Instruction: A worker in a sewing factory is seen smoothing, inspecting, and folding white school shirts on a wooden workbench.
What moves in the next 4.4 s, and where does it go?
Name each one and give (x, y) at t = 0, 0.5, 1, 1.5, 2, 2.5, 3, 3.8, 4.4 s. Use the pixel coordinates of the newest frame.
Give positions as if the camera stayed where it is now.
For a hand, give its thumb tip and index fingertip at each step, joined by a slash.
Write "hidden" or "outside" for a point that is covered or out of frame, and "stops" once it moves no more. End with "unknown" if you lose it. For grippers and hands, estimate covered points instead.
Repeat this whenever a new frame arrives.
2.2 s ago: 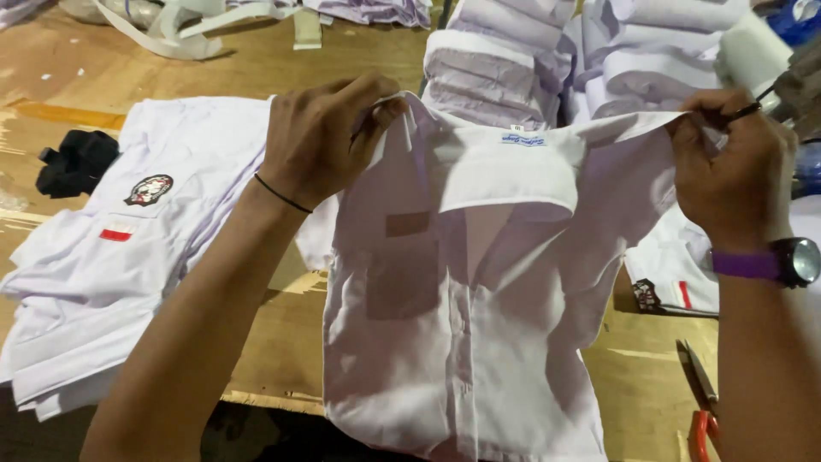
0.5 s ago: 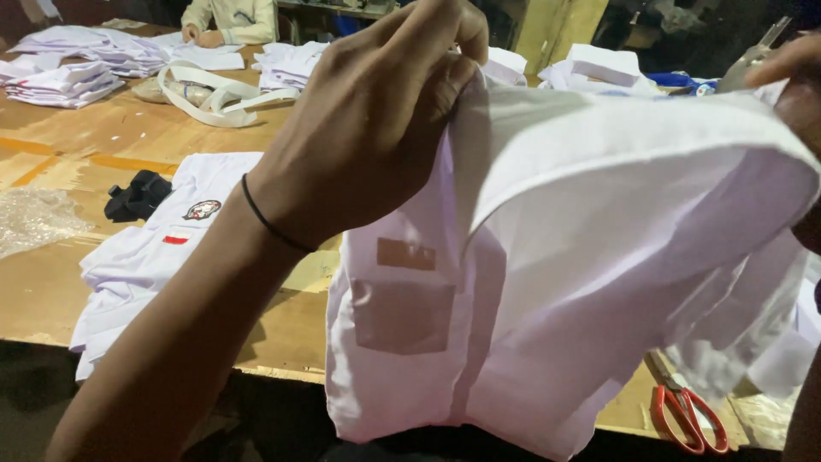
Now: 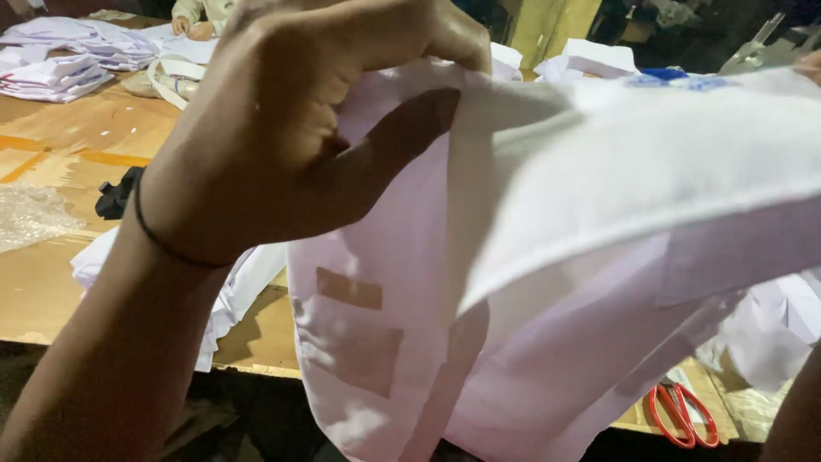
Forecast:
white short-sleeved school shirt: (539, 263) (433, 313) (435, 304) (435, 295) (438, 296) (433, 289) (434, 295) (433, 303) (427, 322)
left hand: (454, 86)/(481, 75) (384, 193)/(379, 199) (397, 219)/(380, 211) (446, 251)/(450, 230) (464, 245)/(457, 234) (394, 232)/(428, 214) (418, 215)/(413, 209) (430, 280)/(428, 275) (466, 256)/(466, 259)
right hand: (722, 100)/(723, 117) (490, 196)/(484, 190) (477, 208)/(469, 201) (472, 209)/(472, 201) (475, 194)/(478, 191) (453, 216)/(437, 196) (453, 214)/(451, 209) (454, 252)/(466, 251) (461, 309)/(479, 314)

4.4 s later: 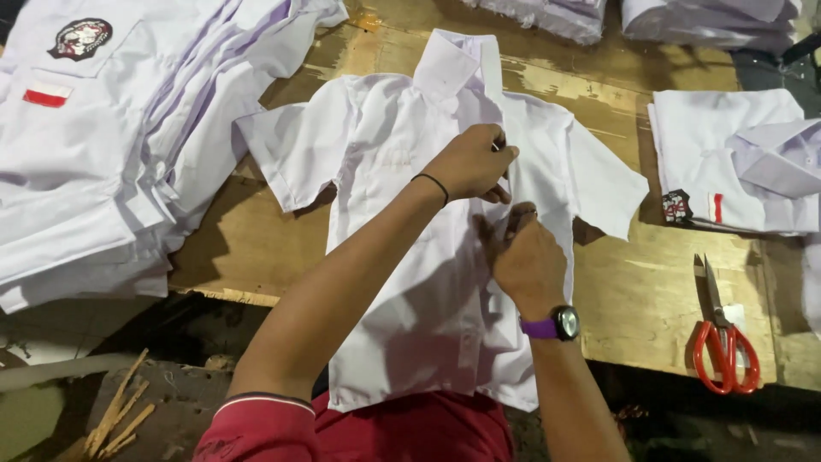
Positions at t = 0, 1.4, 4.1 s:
white short-sleeved school shirt: (443, 237) (459, 234) (451, 222)
left hand: (512, 154)/(507, 154) (457, 157)/(459, 148) (458, 114)/(456, 108)
right hand: (490, 226)/(511, 230) (463, 423)/(472, 367) (463, 395)/(452, 383)

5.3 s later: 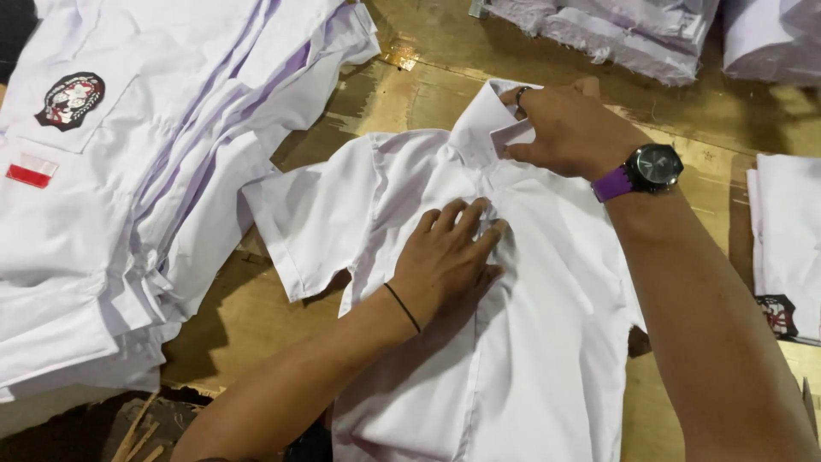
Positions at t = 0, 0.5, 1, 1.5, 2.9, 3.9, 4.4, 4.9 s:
white short-sleeved school shirt: (488, 295) (487, 290) (488, 270) (492, 274) (469, 321) (434, 324) (451, 320) (470, 317)
left hand: (497, 270)/(500, 223) (510, 256)/(500, 201) (515, 233)/(529, 170) (331, 435)/(314, 414) outside/(373, 431) (296, 452)/outside (228, 415)/outside (275, 399)/(192, 361)
right hand: (505, 155)/(500, 114) (511, 138)/(520, 118) (526, 111)/(535, 57) (710, 266)/(726, 248) (760, 305)/(773, 292) (558, 192)/(565, 122) (689, 188)/(700, 171) (681, 190)/(708, 191)

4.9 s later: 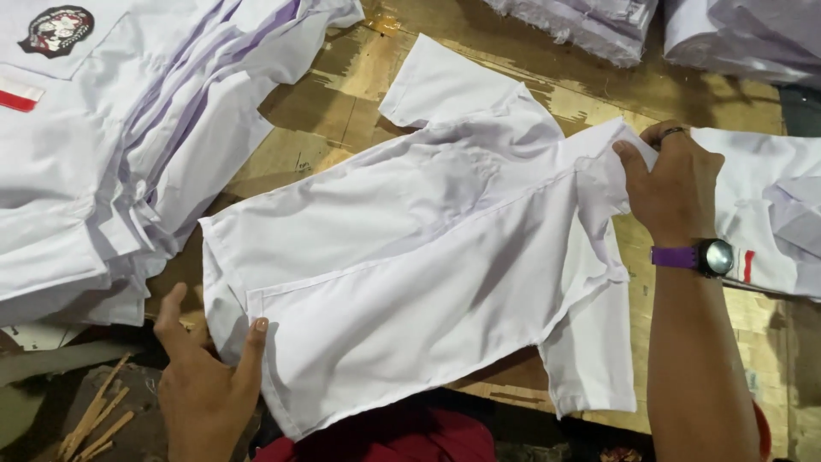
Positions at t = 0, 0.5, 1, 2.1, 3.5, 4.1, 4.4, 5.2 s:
white short-sleeved school shirt: (443, 250) (445, 241) (458, 228) (450, 217) (467, 205) (459, 223) (464, 219) (473, 220)
left hand: (260, 323)/(177, 289) (255, 284)/(241, 283) (247, 206)/(235, 208) (239, 197)/(233, 193) (313, 261)/(282, 235) (314, 368)/(317, 368) (322, 407)/(324, 392) (334, 176)/(325, 166)
right hand: (621, 144)/(643, 146) (599, 154)/(608, 157) (670, 162)/(685, 150) (646, 148)/(655, 122) (622, 324)/(650, 307) (636, 353)/(645, 338) (623, 355)/(635, 342) (644, 358)/(653, 348)

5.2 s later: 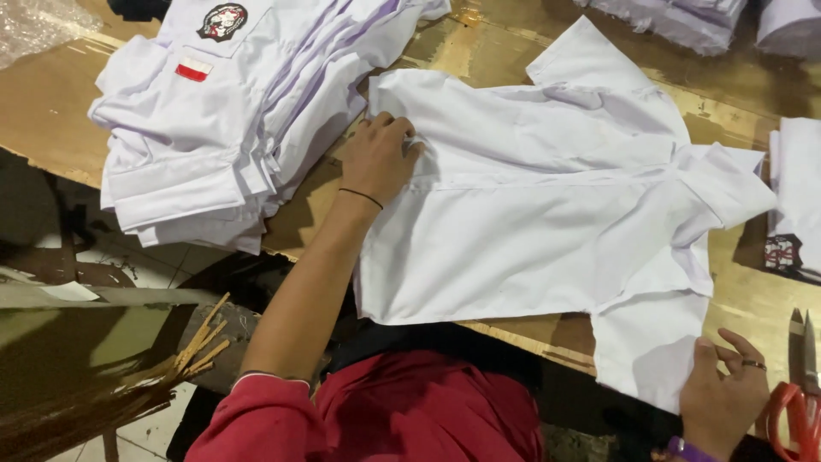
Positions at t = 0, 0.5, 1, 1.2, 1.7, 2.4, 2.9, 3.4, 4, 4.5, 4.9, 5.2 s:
white short-sleeved school shirt: (539, 193) (529, 193) (533, 190) (534, 189) (535, 175) (527, 164) (530, 188) (536, 193) (536, 195) (538, 196) (530, 187) (530, 187)
left hand: (416, 146)/(408, 138) (377, 290)/(363, 317) (364, 182)/(356, 165) (381, 123)/(358, 108) (387, 74)/(380, 78) (407, 104)/(409, 81) (455, 184)/(454, 158) (445, 181)/(450, 160) (445, 183)/(446, 167) (456, 196)/(454, 185) stops
right hand: (706, 342)/(717, 334) (701, 349)/(708, 336) (794, 252)/(796, 244) (792, 162)/(784, 150) (733, 154)/(748, 155) (679, 183)/(692, 160) (666, 354)/(704, 352) (681, 362)/(704, 359) (681, 367)/(705, 358) (683, 365)/(702, 357) (725, 193)/(752, 169) (701, 171)/(760, 162)

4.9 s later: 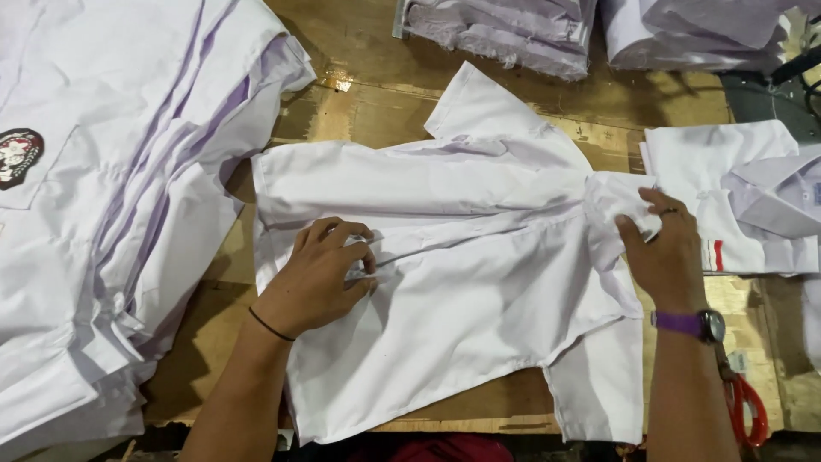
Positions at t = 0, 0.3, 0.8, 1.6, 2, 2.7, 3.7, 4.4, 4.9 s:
white short-sleeved school shirt: (449, 263) (449, 260) (447, 256) (440, 265) (435, 268) (469, 278) (479, 262) (487, 288) (487, 288)
left hand: (371, 285)/(367, 274) (373, 281)/(364, 272) (364, 280)/(358, 276) (355, 299)/(321, 292) (325, 242)/(310, 216) (297, 329)/(260, 309) (284, 253)/(268, 240) outside (298, 392)/(299, 380)
right hand: (626, 223)/(642, 195) (600, 203)/(645, 182) (628, 198)/(646, 207) (611, 210)/(628, 202) (670, 319)/(697, 303) (655, 267)/(675, 255) (668, 247)/(698, 238) outside outside/(540, 458)

